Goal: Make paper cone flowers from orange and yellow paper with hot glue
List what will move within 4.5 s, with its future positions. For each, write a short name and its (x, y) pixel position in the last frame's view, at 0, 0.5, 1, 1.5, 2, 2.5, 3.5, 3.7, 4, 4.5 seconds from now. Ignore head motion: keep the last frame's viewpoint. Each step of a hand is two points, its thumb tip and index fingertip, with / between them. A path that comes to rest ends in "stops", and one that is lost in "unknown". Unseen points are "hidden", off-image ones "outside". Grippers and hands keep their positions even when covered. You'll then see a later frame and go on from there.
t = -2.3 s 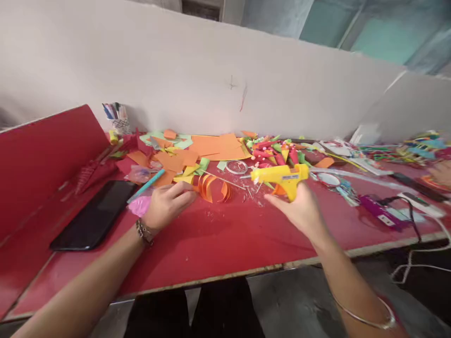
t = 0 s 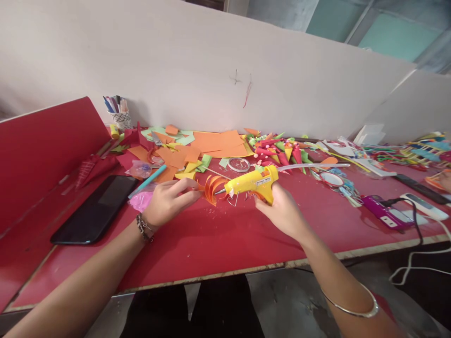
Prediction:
yellow hot glue gun: (256, 181) (257, 179) (256, 178) (282, 171) (305, 184) stops
left hand: (193, 193)/(197, 195) (193, 193)/(197, 196) (194, 194)/(198, 195) (196, 193)/(196, 194) (200, 194)/(196, 195) stops
right hand: (257, 198)/(258, 192) (257, 196)/(259, 191) (257, 194)/(258, 189) (272, 185)/(280, 180) (304, 193)/(307, 190) (274, 206)/(278, 207) (224, 187)/(221, 185) (224, 187)/(221, 184) (224, 185)/(219, 186) (223, 189)/(224, 193)

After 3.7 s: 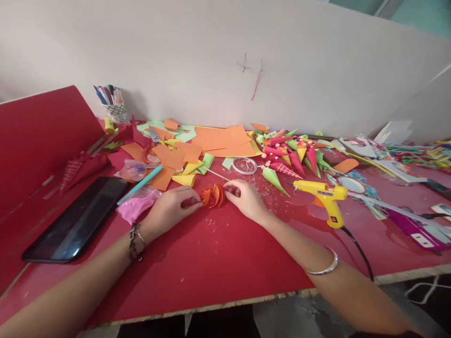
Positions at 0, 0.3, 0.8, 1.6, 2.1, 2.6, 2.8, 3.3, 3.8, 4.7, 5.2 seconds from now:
curled orange paper petals: (214, 196) (214, 200) (214, 201) (212, 200) (211, 199) (213, 205) (212, 206) (211, 206) (211, 205) (211, 201) (211, 201)
left hand: (201, 204)/(197, 205) (202, 203)/(198, 206) (202, 203)/(201, 205) (201, 202)/(199, 205) (202, 202)/(198, 206) (205, 207)/(203, 206) (206, 206)/(203, 208) (205, 204)/(200, 209) (207, 203)/(205, 202) (202, 206)/(205, 210) (202, 207)/(205, 210)
right hand: (226, 192)/(223, 189) (226, 191)/(221, 191) (225, 195)/(226, 200) (225, 196)/(224, 200) (222, 201)/(219, 197) (221, 203)/(220, 202) (222, 200)/(222, 204) (222, 201)/(223, 207) (220, 202)/(218, 204) (223, 204)/(221, 212) (224, 206)/(219, 213)

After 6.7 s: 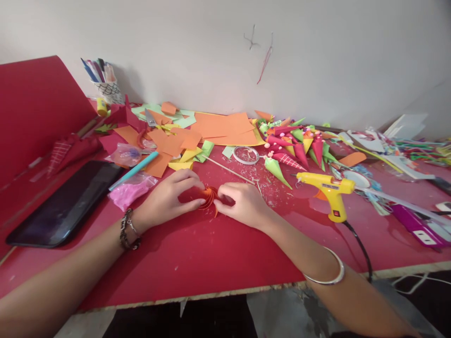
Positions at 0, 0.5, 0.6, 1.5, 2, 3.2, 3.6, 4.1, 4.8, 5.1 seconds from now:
left hand: (203, 200)/(206, 192) (200, 198)/(202, 200) stops

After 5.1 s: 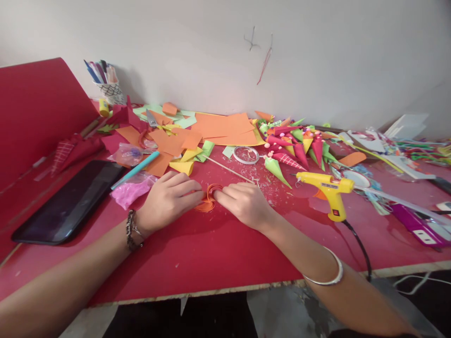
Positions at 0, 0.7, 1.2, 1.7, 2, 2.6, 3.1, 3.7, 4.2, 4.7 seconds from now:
curled orange paper petals: (209, 198) (210, 197) (211, 197) (213, 190) (209, 189) (206, 192) (203, 192) (209, 198) (214, 199) (214, 197)
left hand: (201, 198)/(202, 197) (201, 196)/(200, 195) (203, 197)/(201, 198) (205, 199)/(204, 179) (196, 185)/(200, 175) (207, 207)/(207, 166) (203, 204)/(207, 169) (202, 210)/(207, 175) (203, 206)/(210, 180) (203, 206)/(210, 182)
right hand: (219, 195)/(218, 198) (221, 194)/(220, 195) (221, 194)/(221, 196) (221, 192)/(226, 198) (222, 192)/(225, 198) (221, 194)/(225, 202) (215, 200)/(223, 204) (226, 210)/(217, 182) (229, 216)/(211, 186) (217, 212)/(209, 186)

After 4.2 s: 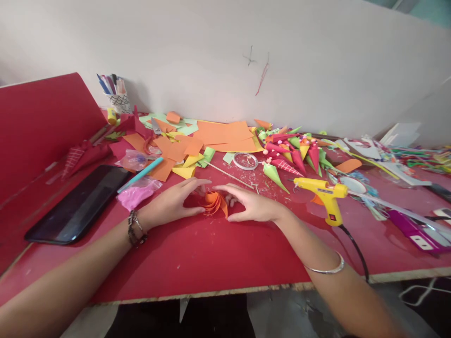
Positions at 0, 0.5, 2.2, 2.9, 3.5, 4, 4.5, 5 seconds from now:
yellow hot glue gun: (326, 192) (326, 192) (326, 192) (326, 192) (326, 192) (326, 192) (321, 191) (320, 173)
small pink plastic bag: (137, 195) (137, 195) hidden (148, 191) (153, 201) (141, 203) (128, 205) (128, 205)
left hand: (204, 209)/(211, 184) (204, 209)/(211, 187) (175, 194)/(173, 177) (136, 198)/(143, 197) (156, 240)/(151, 201) (184, 191)/(178, 174) (198, 179)/(196, 175) (193, 177)/(190, 176)
right hand: (229, 219)/(213, 191) (217, 215)/(210, 190) (217, 218)/(212, 187) (218, 216)/(213, 190) (219, 220)/(214, 187) (293, 235)/(291, 236) (317, 208)/(324, 199) (293, 189)/(300, 189)

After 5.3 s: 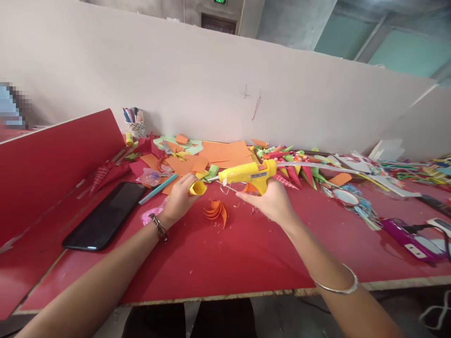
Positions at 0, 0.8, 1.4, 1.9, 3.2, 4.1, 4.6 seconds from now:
yellow hot glue gun: (252, 175) (232, 187) (235, 187) (237, 186) (239, 186) stops
yellow paper cone: (197, 189) (195, 190) (196, 189) (196, 189) (208, 187) stops
left hand: (201, 188)/(199, 190) (200, 187)/(199, 188) (199, 184)/(197, 186) (198, 184)/(196, 186) (209, 198)/(204, 192) (210, 196)/(208, 195) (203, 192)/(202, 188)
right hand: (240, 193)/(247, 187) (233, 203)/(237, 203) (239, 201)/(238, 202) (245, 197)/(241, 192) (243, 193)/(247, 188) (243, 195)/(244, 186) (250, 196)/(245, 188)

